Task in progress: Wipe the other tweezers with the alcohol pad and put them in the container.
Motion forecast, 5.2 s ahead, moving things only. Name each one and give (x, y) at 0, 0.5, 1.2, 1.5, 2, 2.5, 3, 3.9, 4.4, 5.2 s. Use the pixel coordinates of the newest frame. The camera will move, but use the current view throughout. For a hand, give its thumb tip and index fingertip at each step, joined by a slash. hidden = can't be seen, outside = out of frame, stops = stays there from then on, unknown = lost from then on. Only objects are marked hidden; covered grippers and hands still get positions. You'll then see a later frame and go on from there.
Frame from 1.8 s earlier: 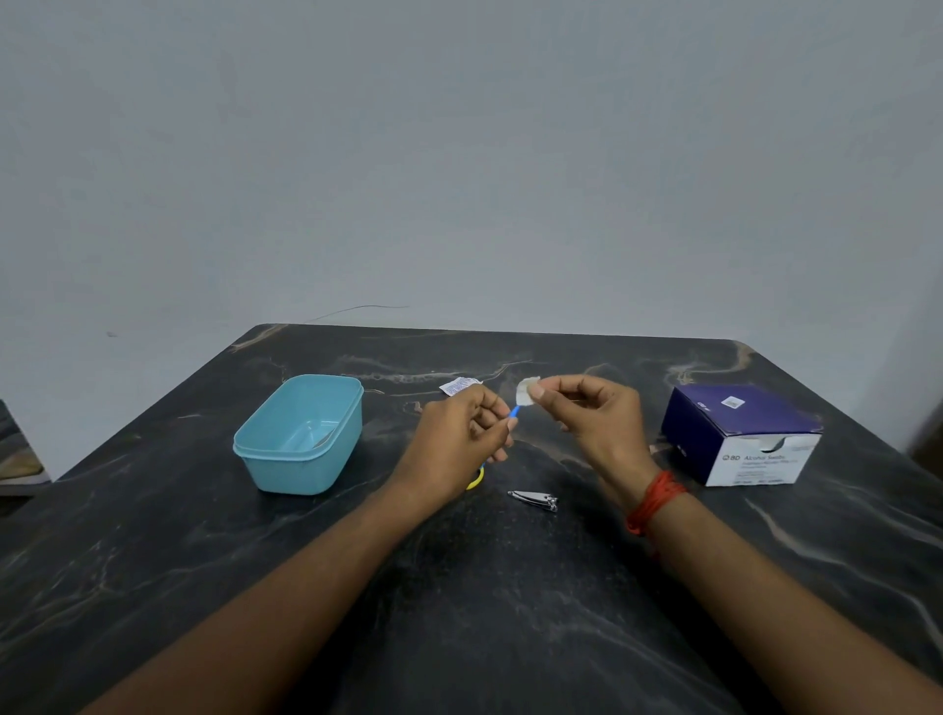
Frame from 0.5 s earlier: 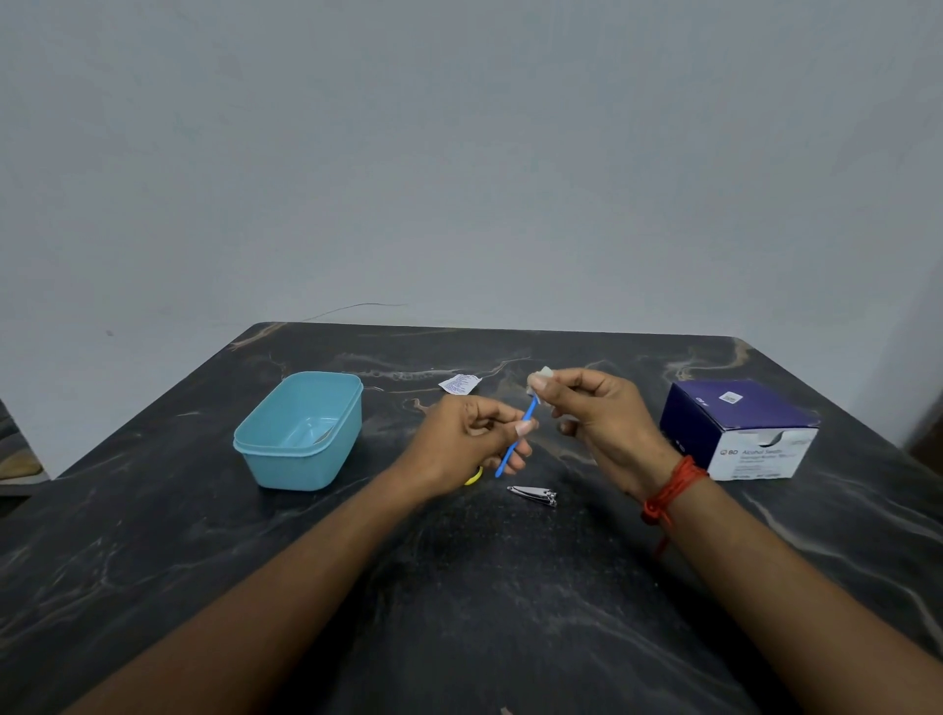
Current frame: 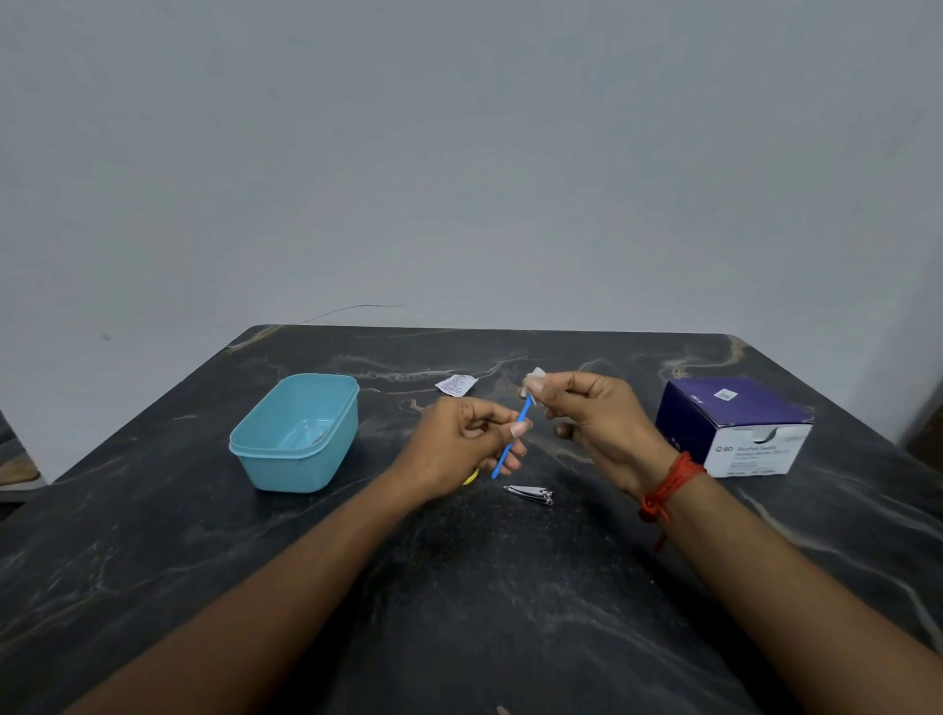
blue cuticle pusher: (514, 433) (510, 432) (509, 430) (510, 430) (519, 421) (517, 419) (516, 416) (521, 419) (521, 414) (525, 402)

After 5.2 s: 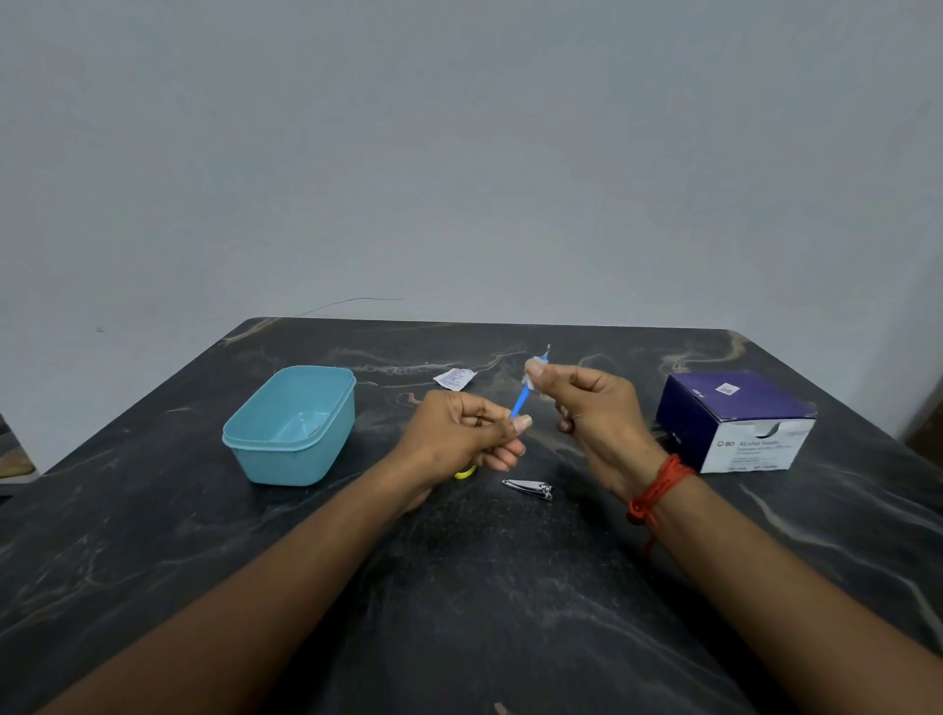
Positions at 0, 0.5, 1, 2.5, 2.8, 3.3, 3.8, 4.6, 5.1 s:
blue cuticle pusher: (525, 395) (520, 397) (522, 397) (535, 382) (525, 373) (527, 374) (529, 383) stops
white alcohol pad: (533, 370) (527, 376) (534, 374) (542, 362) (520, 382) (517, 387) (527, 380) (518, 390) (520, 388)
left hand: (523, 427)/(518, 431) (521, 426)/(516, 430) (525, 427)/(518, 429) (518, 414)/(533, 425) (515, 405)/(528, 423) (517, 413)/(517, 424) (522, 420)/(519, 427) stops
right hand: (531, 364)/(528, 375) (522, 378)/(517, 383) (529, 366)/(526, 379) (544, 358)/(531, 365) (517, 381)/(512, 389) (513, 385)/(512, 391) (519, 380)/(520, 386) (512, 386)/(514, 396) (514, 384)/(518, 395)

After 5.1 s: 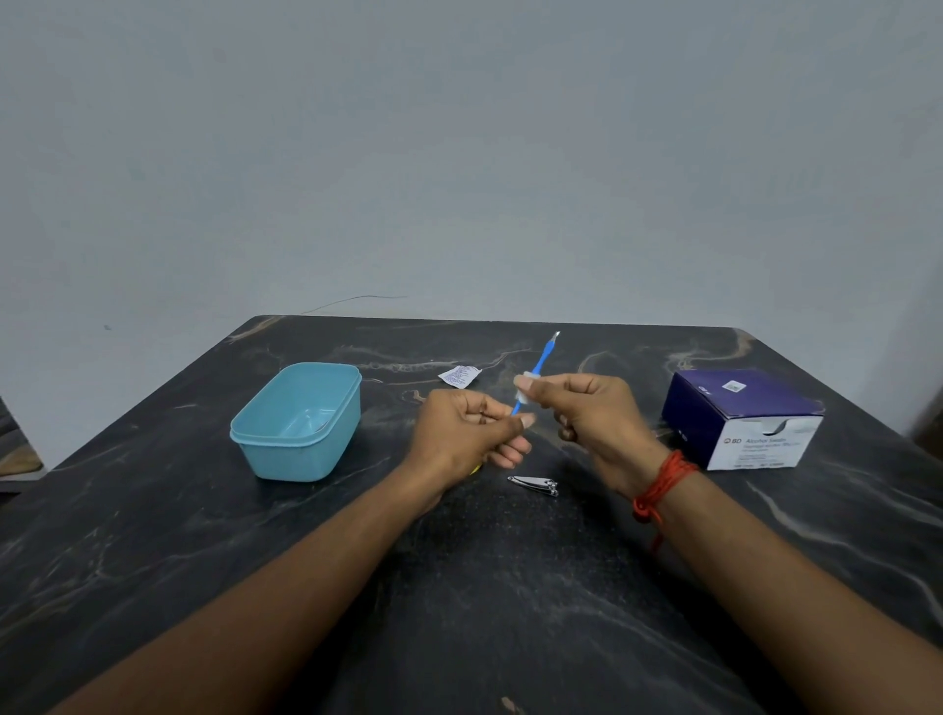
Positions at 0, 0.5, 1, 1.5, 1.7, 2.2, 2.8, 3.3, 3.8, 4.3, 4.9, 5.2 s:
blue cuticle pusher: (532, 380) (543, 367) (546, 361) (540, 361) (533, 371) (499, 395) (497, 396) (490, 386) (491, 388) (475, 377) (485, 383) (486, 384)
white alcohol pad: (526, 385) (539, 367) (540, 367) (534, 371) (527, 383) (503, 417) (500, 420) (500, 420) (500, 421) (502, 422) (506, 409) (505, 417)
left hand: (529, 420)/(521, 426) (526, 406)/(535, 416) (524, 402)/(535, 414) (522, 403)/(529, 411) (489, 350)/(513, 370) (501, 369)/(513, 371) (499, 371)/(511, 371) (491, 362)/(501, 365) (491, 362)/(498, 361) (463, 346)/(469, 346) (477, 356)/(485, 355) (478, 360)/(486, 358)
right hand: (520, 381)/(524, 391) (536, 359)/(528, 372) (540, 358)/(529, 368) (533, 367)/(523, 379) (526, 382)/(514, 394) (496, 425)/(497, 431) (491, 426)/(496, 431) (493, 425)/(503, 436) (497, 427)/(501, 431) (499, 424)/(503, 430) (502, 413)/(502, 419) (499, 420)/(503, 430)

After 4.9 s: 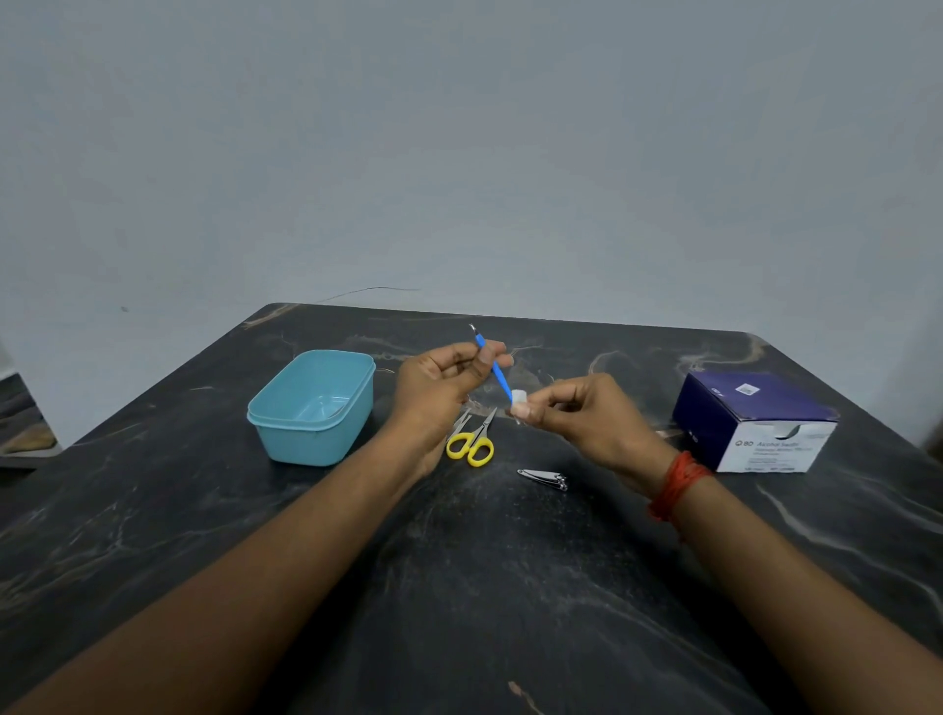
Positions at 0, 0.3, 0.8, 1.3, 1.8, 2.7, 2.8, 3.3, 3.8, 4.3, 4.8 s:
blue cuticle pusher: (500, 376) (500, 377) (501, 374) (501, 373) (532, 415) (525, 414) (524, 415) (529, 418) (519, 415) (460, 350) (347, 378)
white alcohol pad: (519, 402) (518, 411) (517, 410) (544, 370) (546, 362) (545, 365) (545, 365) (544, 366) (549, 366) (564, 356) (554, 374)
left hand: (492, 349)/(500, 348) (493, 352)/(501, 351) (492, 351)/(506, 350) (499, 355)/(512, 357) (539, 399)/(548, 409) (546, 416)/(528, 413) (546, 417)/(525, 413) (549, 417)/(534, 410) (539, 406)/(535, 404) (473, 358)/(463, 350) (353, 388)/(320, 375)
right hand: (515, 407)/(515, 412) (511, 413)/(515, 423) (510, 412)/(516, 421) (548, 370)/(542, 370) (553, 361)/(540, 368) (548, 367)/(542, 370) (546, 367)/(540, 371) (544, 367)/(544, 375) (541, 374)/(539, 347) (562, 355)/(566, 354) (560, 369)/(558, 368)

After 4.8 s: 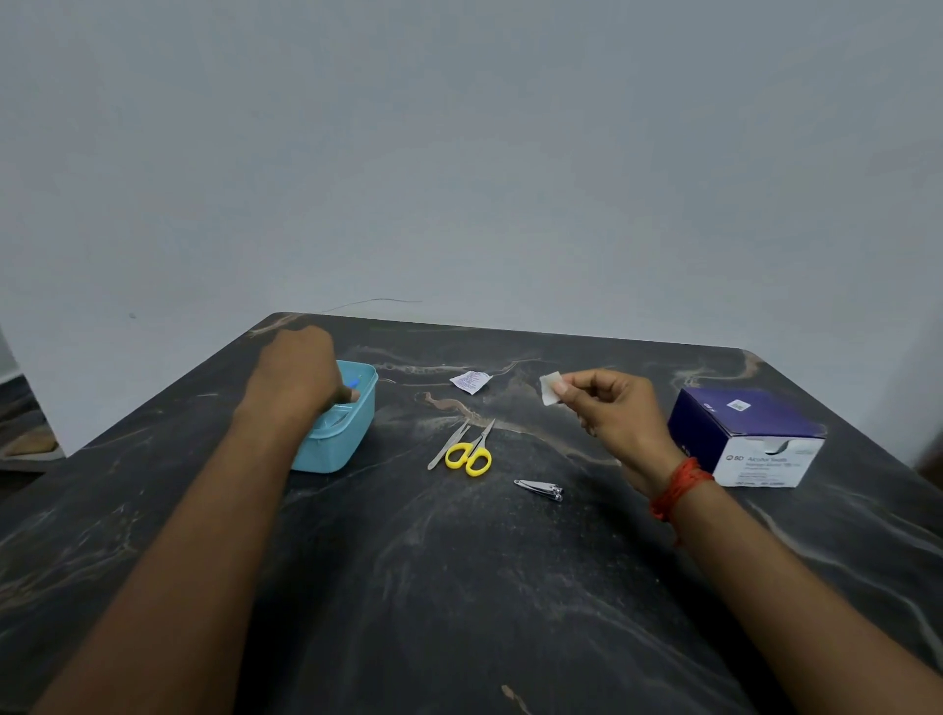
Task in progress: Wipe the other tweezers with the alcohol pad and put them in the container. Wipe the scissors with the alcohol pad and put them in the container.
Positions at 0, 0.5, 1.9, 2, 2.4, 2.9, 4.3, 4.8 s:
metal tweezers: (448, 444) (466, 432) (514, 397) (516, 397) (521, 401) (520, 401) (538, 399) (538, 399)
left hand: (356, 398)/(324, 385) (468, 426)/(454, 421) (506, 400)/(517, 373) (507, 402)/(516, 371) (510, 408)/(509, 383) (511, 407)/(509, 385) (526, 415)/(516, 388) (523, 418)/(505, 398)

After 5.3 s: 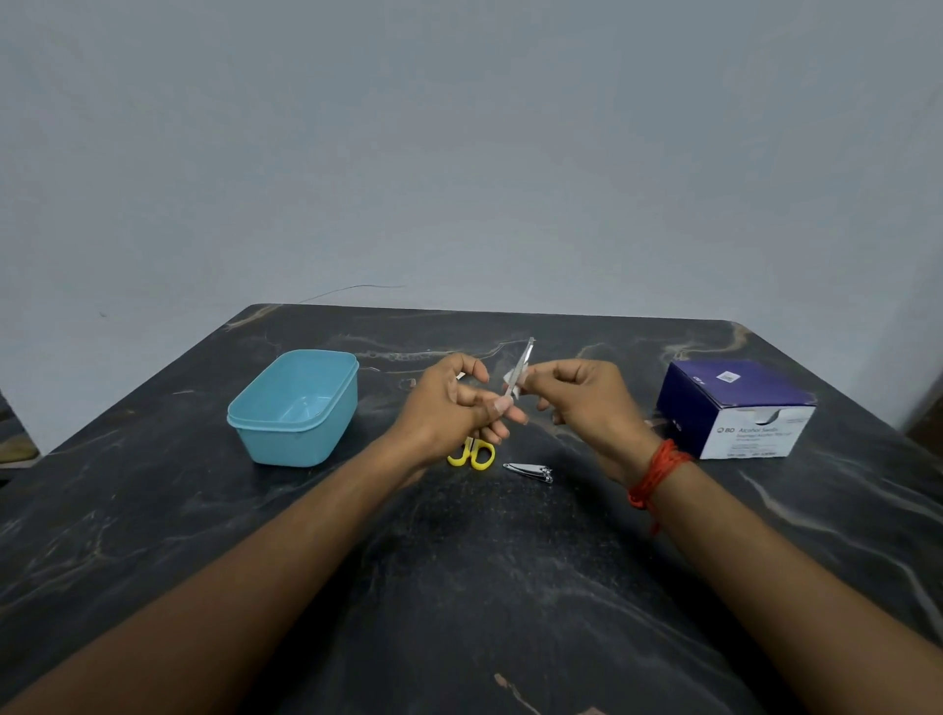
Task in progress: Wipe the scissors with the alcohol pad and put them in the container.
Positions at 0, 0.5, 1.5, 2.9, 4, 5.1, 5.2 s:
white alcohol pad: (516, 377) (540, 353) (547, 341) (518, 368) (550, 337) (556, 343) (550, 348)
metal tweezers: (517, 374) (528, 382) (527, 372) (521, 363) (536, 370) (538, 377) (535, 379)
left hand: (506, 400)/(488, 381) (520, 408)/(519, 402) (516, 402)/(513, 403) (519, 398)/(513, 399) (522, 406)/(523, 402) stops
right hand: (527, 377)/(519, 378) (548, 351)/(542, 352) (552, 339)/(548, 341) (529, 364)/(525, 364) (561, 336)/(549, 336) (563, 344)/(555, 348) (556, 348)/(549, 352)

